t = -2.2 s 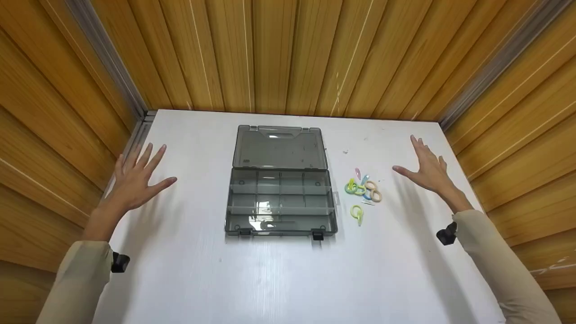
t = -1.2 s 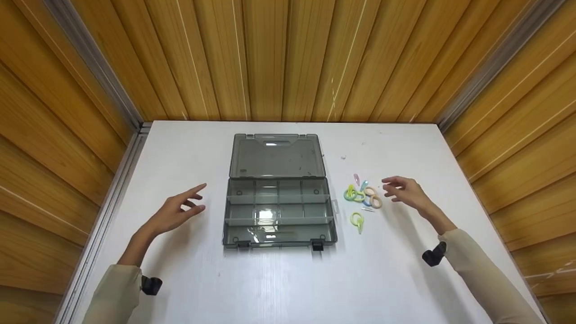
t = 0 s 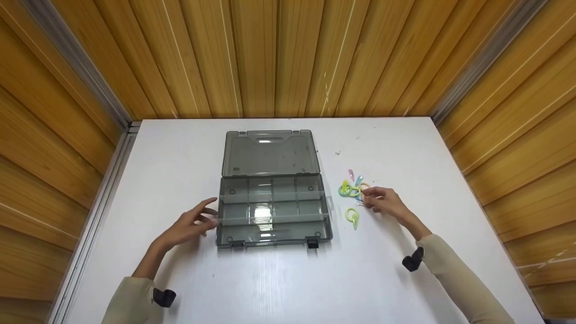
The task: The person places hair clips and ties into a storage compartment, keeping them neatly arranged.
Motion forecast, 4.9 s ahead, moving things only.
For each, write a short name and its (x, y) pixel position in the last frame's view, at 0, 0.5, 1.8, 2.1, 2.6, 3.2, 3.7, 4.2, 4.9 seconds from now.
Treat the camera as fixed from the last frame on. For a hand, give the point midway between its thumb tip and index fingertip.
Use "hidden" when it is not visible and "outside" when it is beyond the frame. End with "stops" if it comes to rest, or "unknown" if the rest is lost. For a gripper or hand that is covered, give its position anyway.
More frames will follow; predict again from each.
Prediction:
peach hair tie: (368, 201) (369, 198) (347, 184) (328, 185) (287, 196) (249, 208) (234, 211) (229, 215) (230, 214)
right hand: (369, 198) (378, 193) (356, 182) (335, 183) (296, 196) (258, 208) (242, 210) (236, 215) (246, 211)

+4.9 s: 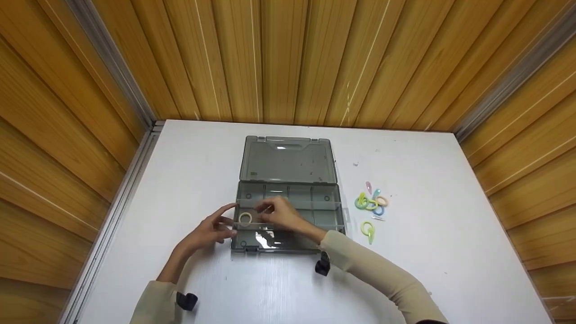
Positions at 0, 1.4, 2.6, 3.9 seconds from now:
mint green hair tie: (361, 204) (361, 204) (367, 202) (318, 203)
right hand: (262, 216) (375, 200) (378, 198) (327, 202)

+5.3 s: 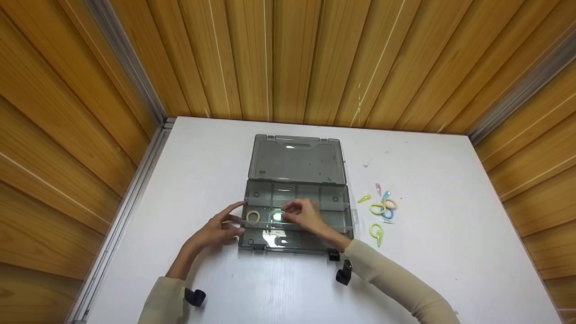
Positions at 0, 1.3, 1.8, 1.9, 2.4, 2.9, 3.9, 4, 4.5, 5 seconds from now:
peach hair tie: (391, 204) (391, 204) (391, 204) (391, 204) (391, 204) (390, 204) (391, 204) (391, 204) (391, 197) (358, 196)
right hand: (287, 216) (294, 215) (365, 194) (376, 195) (396, 208) (394, 212) (398, 204) (398, 204) (399, 196) (363, 193)

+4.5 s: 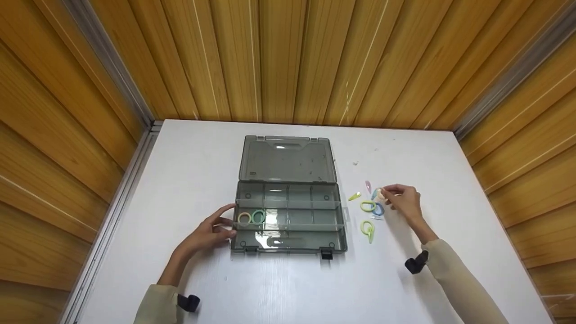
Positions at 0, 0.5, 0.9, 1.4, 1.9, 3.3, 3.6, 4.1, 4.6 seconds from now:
peach hair tie: (381, 193) (348, 194) (324, 202) (306, 210) (288, 215) (272, 218) stops
right hand: (388, 193) (353, 191) (332, 202) (314, 210) (296, 217) (286, 216) (312, 200) (360, 189) (377, 197)

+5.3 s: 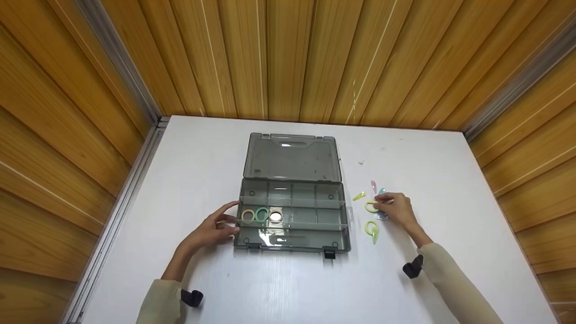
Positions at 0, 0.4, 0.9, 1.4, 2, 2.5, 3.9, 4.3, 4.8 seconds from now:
yellow-green hair tie: (373, 207) (372, 207) (371, 203) (360, 189) (327, 203) (315, 209) (293, 215) stops
right hand: (381, 205) (381, 206) (382, 200) (368, 190) (335, 202) (324, 211) (301, 217) (301, 218) (317, 211)

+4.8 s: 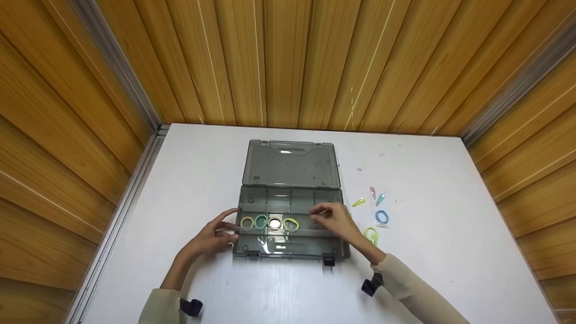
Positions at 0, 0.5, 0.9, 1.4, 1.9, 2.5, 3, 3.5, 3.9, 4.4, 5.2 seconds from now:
yellow-green hair tie: (371, 234) (371, 234) (371, 234) (366, 221) (372, 212) (383, 202) (363, 202) (331, 208) (316, 218) (310, 223) (309, 224)
green snap hair clip: (374, 241) (374, 241) (374, 241) (367, 231) (369, 220) stops
right hand: (316, 218) (368, 214) (374, 228) (373, 218) (380, 210) (389, 201) (372, 200) (341, 207) (324, 218) (318, 223) (318, 224)

